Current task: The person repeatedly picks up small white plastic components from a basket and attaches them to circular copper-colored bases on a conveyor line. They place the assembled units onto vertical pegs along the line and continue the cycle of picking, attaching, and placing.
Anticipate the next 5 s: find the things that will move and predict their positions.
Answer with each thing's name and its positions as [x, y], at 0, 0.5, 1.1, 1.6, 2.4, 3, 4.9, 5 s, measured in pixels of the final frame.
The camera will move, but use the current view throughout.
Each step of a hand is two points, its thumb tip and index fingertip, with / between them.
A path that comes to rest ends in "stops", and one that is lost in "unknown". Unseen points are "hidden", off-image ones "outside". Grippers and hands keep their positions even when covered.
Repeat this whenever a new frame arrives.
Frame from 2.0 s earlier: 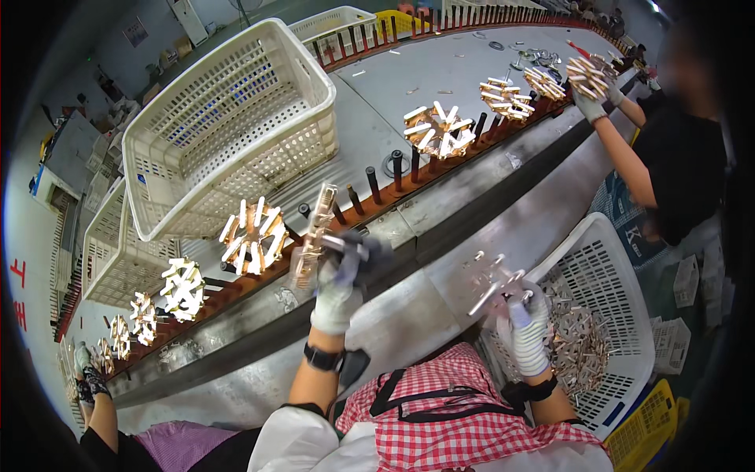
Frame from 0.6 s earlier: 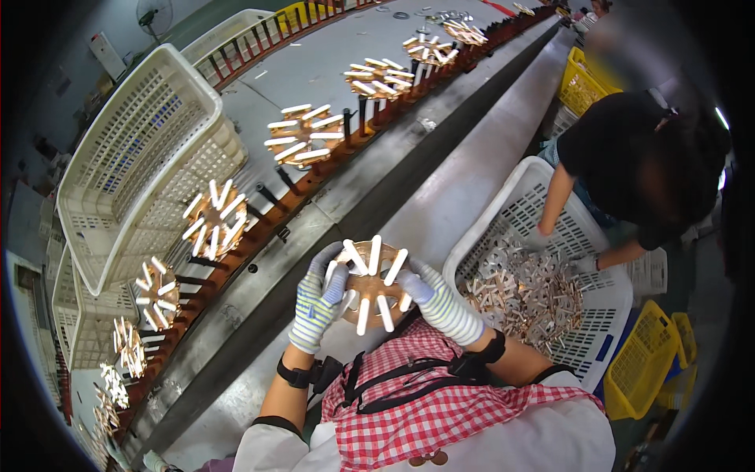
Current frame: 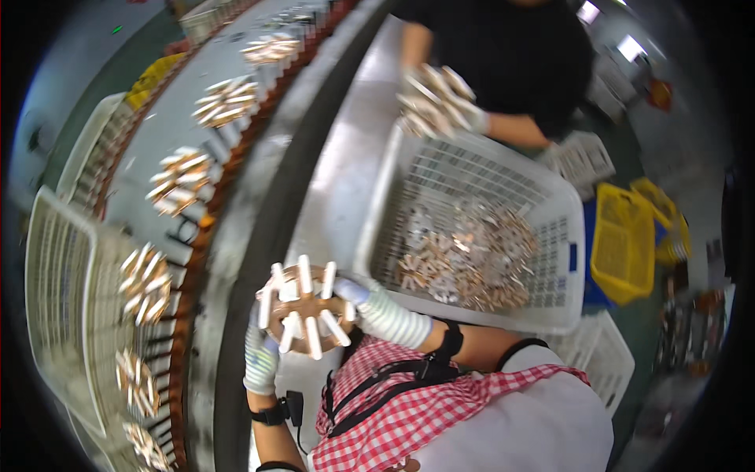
copper disc with white sticks: [304, 307] [311, 316] [335, 341] [345, 307] [293, 289] [251, 347] [240, 325] [240, 325]
copper disc with white sticks: hidden hidden hidden hidden [376, 217] [311, 278] [307, 266] [307, 266]
copper disc with white sticks: hidden [438, 241] [434, 230] [419, 217] [378, 182] [291, 243] [323, 210] [315, 207]
left hand: [282, 321]/[270, 296] [344, 310]/[340, 302] [369, 311]/[358, 306] [360, 275]/[348, 267] [290, 290]/[290, 291] [261, 353]/[257, 356] [285, 298]/[293, 299] [292, 282]/[301, 281]
right hand: [339, 279]/[318, 279] [445, 250]/[450, 245] [444, 238]/[443, 239] [415, 261]/[413, 264] [401, 201]/[392, 200] [310, 247]/[306, 249] [337, 204]/[337, 205] [331, 208]/[329, 212]

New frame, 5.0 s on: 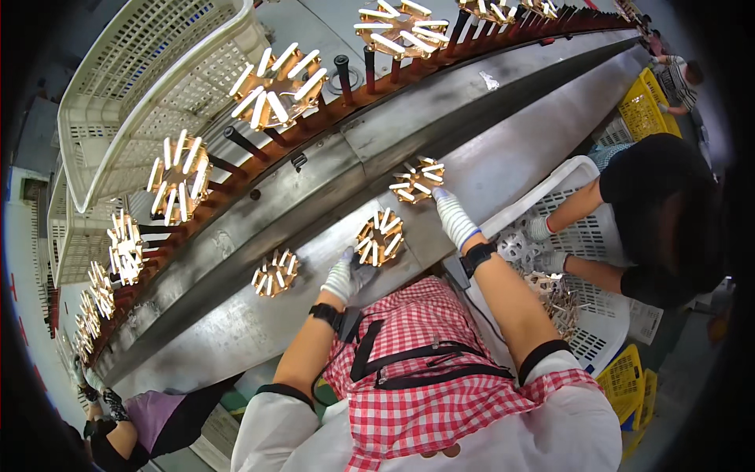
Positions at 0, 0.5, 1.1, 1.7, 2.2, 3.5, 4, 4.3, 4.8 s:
copper disc with white sticks: [379, 237] [380, 241] [382, 247] [385, 259] [374, 256] [343, 237] stops
copper disc with white sticks: [418, 179] [436, 187] stops
copper disc with white sticks: hidden hidden hidden hidden hidden hidden hidden [526, 285] [504, 310]
copper disc with white sticks: hidden hidden hidden hidden hidden hidden hidden [565, 344] [553, 327]
left hand: [354, 247]/[362, 250] [361, 248]/[351, 237] [377, 232]/[359, 202] [356, 245]/[361, 221] [361, 278]/[331, 237] [394, 261]/[398, 265] [524, 300]/[521, 295] [519, 306]/[512, 294] [526, 326]/[521, 320]
right hand: [433, 188]/[427, 191] [402, 251]/[397, 238] [402, 258]/[393, 240] [409, 233]/[398, 238] [400, 238]/[391, 237] [520, 294]/[507, 306] [526, 342]/[530, 340] [575, 341]/[568, 333] [553, 330]/[555, 332]

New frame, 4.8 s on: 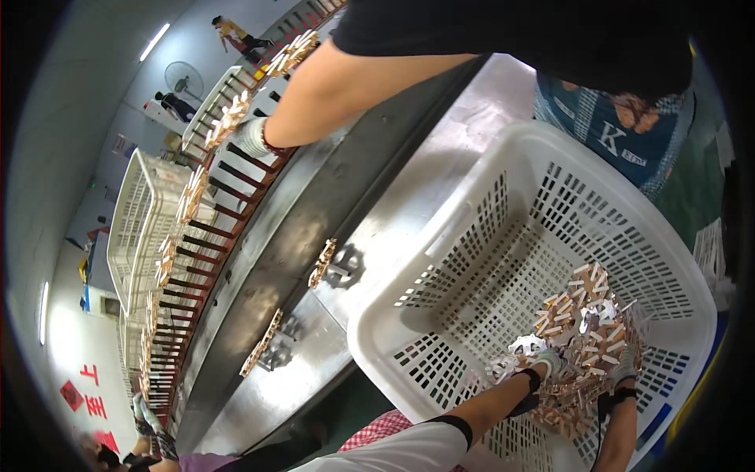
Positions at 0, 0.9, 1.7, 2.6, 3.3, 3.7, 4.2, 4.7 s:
copper disc with white sticks: [527, 352] [439, 336] [272, 382] [260, 366] [268, 366] stops
copper disc with white sticks: hidden [557, 397] [248, 346] [230, 365] [220, 366] [205, 391] [169, 256] [177, 233]
copper disc with white sticks: [602, 348] [536, 446] [317, 373] [306, 396] [298, 397] [296, 414] [305, 408] [375, 370]
copper disc with white sticks: hidden hidden [321, 342] [292, 362] [283, 353] [281, 371] [285, 350] [366, 301]
left hand: [563, 362]/[557, 355] [379, 378]/[402, 354] [260, 410]/[254, 402] [257, 385]/[244, 378] [243, 397]/[242, 390] [262, 403]/[246, 388] [210, 255]/[204, 245] [208, 235]/[204, 227]
right hand: [601, 354]/[608, 352] [591, 431]/[582, 408] [317, 348]/[300, 350] [306, 378]/[292, 380] [286, 381]/[290, 378] [283, 406]/[284, 391] [303, 420]/[291, 370] [351, 340]/[352, 316]

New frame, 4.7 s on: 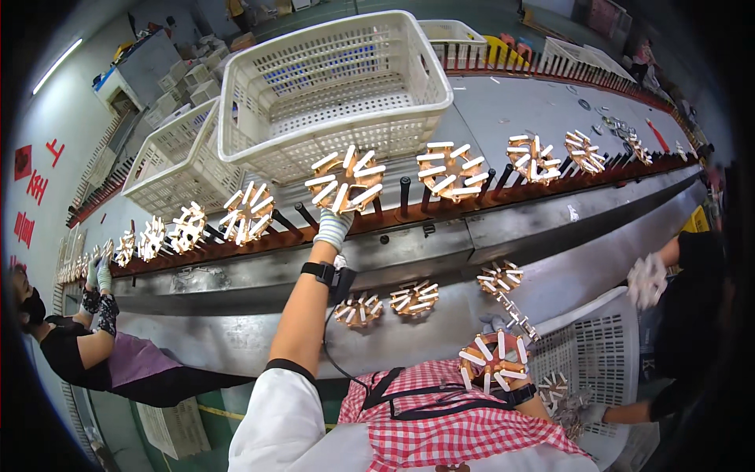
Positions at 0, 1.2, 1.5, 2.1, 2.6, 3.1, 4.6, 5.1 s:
copper disc with white sticks: [346, 181] [247, 211] [247, 211] [247, 211] [247, 211] [247, 211] hidden hidden
copper disc with white sticks: [494, 361] [560, 309] [544, 306] [558, 291] [574, 273] [604, 237] [596, 143] [596, 143]
copper disc with white sticks: [517, 316] [569, 266] [555, 265] [566, 255] [579, 241] [609, 198] [622, 203] [627, 184]
left hand: [355, 201]/[347, 190] [310, 207]/[300, 203] [315, 202]/[301, 199] [330, 167]/[323, 151] [348, 185]/[330, 190] [331, 163]/[317, 155] [572, 185]/[558, 173] [567, 171]/[565, 161]
right hand: [503, 335]/[484, 326] [547, 296]/[527, 285] [535, 300]/[514, 289] [542, 302]/[522, 290] [551, 275]/[536, 277] [567, 239]/[552, 235] [591, 222]/[580, 223] [605, 205]/[592, 201]

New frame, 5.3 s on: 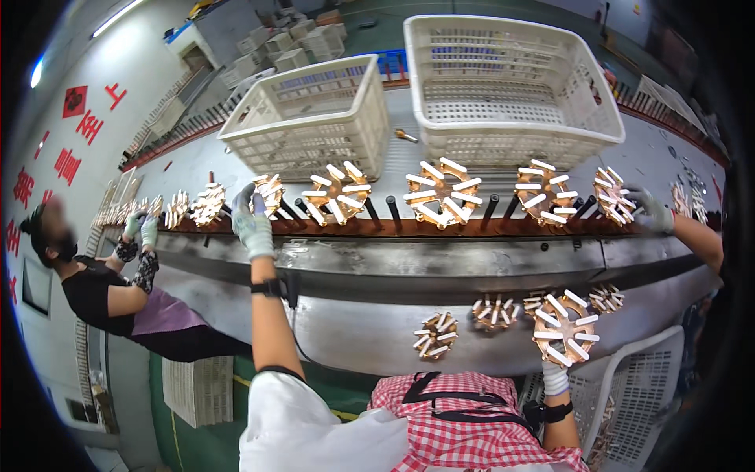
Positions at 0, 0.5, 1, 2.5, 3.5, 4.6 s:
copper disc with white sticks: [435, 335] [435, 335] [435, 335] [511, 330] [610, 296] [642, 290]
copper disc with white sticks: [565, 328] [530, 323] [630, 242] [561, 197] stops
left hand: [256, 195]/[252, 188] [243, 187]/[238, 191] [214, 186]/[207, 173] [479, 330]/[473, 326] [568, 329]/[570, 315] [579, 336]/[585, 317]
right hand: [564, 323]/[555, 308] [542, 327]/[539, 312] [616, 237]/[626, 224] [516, 343]/[508, 338] [584, 326]/[575, 321] [620, 318]/[604, 315]

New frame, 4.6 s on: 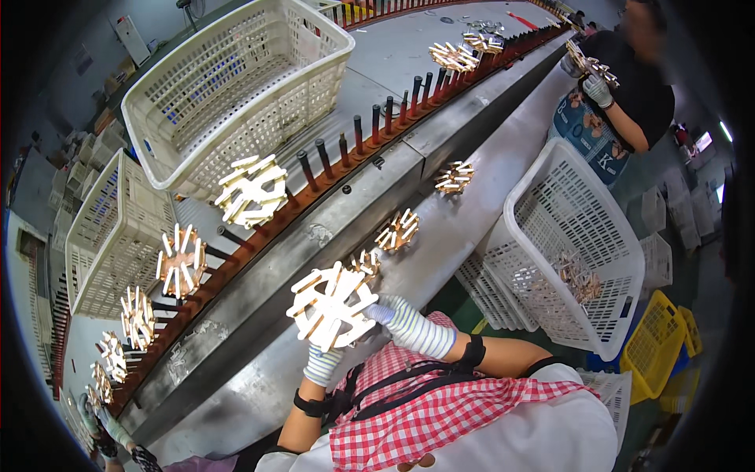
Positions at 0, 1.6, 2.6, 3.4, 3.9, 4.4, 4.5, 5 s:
copper disc with white sticks: [366, 265] [362, 104] [317, 127] [317, 127] hidden hidden hidden hidden
copper disc with white sticks: [398, 230] [398, 230] hidden [445, 187] [438, 82] [494, 60] [494, 60] hidden
copper disc with white sticks: [333, 304] [285, 156] [399, 77] [455, 54] [455, 54] hidden hidden hidden
left hand: [353, 329]/[343, 309] [265, 206]/[250, 203] [319, 160]/[307, 152] [336, 201]/[318, 202] [419, 194]/[403, 185] [481, 165]/[473, 161] [506, 156]/[501, 152] [578, 136]/[576, 139]
right hand: [370, 306]/[354, 306] [344, 140]/[337, 129] [328, 146]/[317, 141] [443, 186]/[437, 184] [439, 95]/[435, 88] [531, 133]/[523, 130] [566, 138]/[560, 140] [579, 190]/[574, 182]

